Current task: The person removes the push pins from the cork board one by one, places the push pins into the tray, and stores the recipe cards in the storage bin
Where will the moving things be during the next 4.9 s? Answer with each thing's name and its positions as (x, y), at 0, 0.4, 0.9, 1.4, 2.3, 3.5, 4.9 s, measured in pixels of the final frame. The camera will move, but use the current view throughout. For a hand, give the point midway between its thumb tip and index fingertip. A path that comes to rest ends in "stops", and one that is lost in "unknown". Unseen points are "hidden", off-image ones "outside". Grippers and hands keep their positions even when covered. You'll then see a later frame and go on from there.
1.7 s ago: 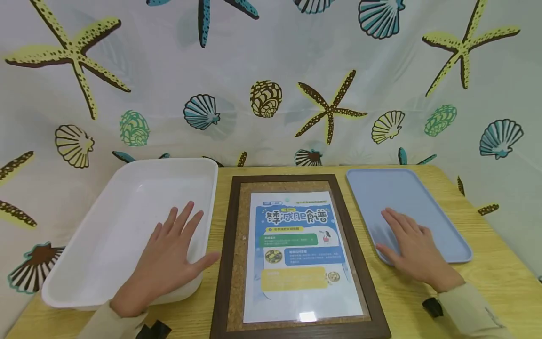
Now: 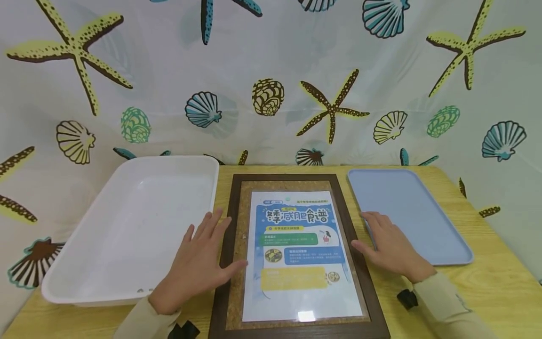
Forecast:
left hand: (228, 231) (232, 232) (237, 230) (246, 228) (256, 230) (258, 234) (239, 219)
right hand: (333, 221) (330, 220) (327, 219) (325, 218) (320, 216) (314, 212) (312, 217)

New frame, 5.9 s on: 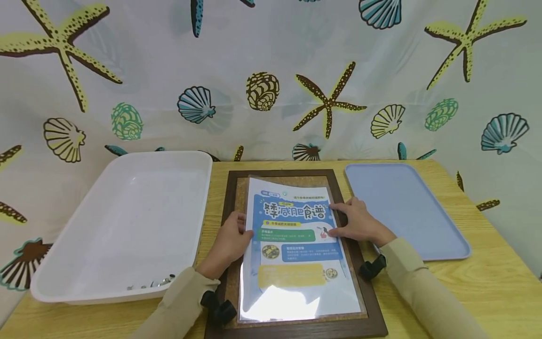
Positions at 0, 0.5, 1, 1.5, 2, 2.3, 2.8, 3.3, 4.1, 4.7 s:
light teal push pin: (285, 194) (285, 194) (285, 194) (284, 194) (284, 194) (285, 194) (284, 195) (302, 196) (355, 199) (371, 210)
right hand: (310, 213) (303, 210) (272, 196) (267, 192) (268, 193) (268, 194) (268, 194) (285, 196) (334, 197) (347, 206)

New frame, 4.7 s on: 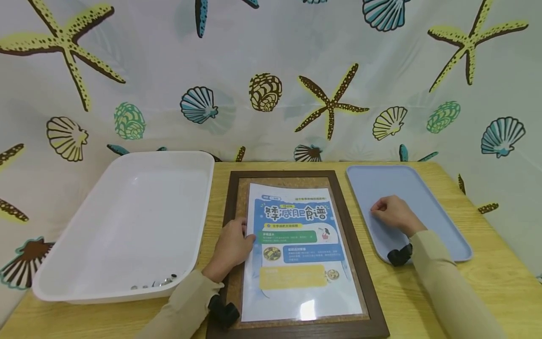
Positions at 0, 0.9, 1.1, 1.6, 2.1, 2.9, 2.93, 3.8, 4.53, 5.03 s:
laminated recipe card: (296, 248) (295, 247) (295, 247) (295, 247) (295, 246) (296, 243) (296, 242) (296, 236) (286, 229) (273, 223)
left hand: (240, 223) (240, 222) (240, 222) (240, 222) (239, 219) (238, 214) (238, 214) (236, 208) (227, 202) (213, 197)
right hand: (348, 208) (356, 209) (357, 208) (339, 205) (332, 205) (329, 208) (328, 208) (321, 212) (313, 204) (303, 200)

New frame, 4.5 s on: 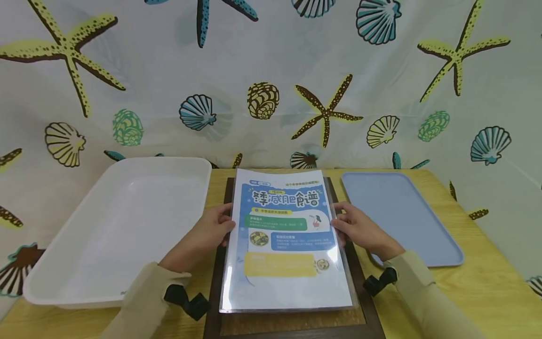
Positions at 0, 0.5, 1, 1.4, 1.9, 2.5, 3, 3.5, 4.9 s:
laminated recipe card: (283, 234) (270, 228) (248, 223) (224, 224) (192, 221) (153, 218) (137, 219) (138, 219) (143, 222)
left hand: (225, 207) (211, 202) (192, 198) (164, 199) (133, 197) (96, 199) (82, 201) (81, 196) (118, 190)
right hand: (310, 209) (299, 205) (280, 199) (256, 196) (229, 195) (196, 198) (181, 200) (185, 192) (207, 195)

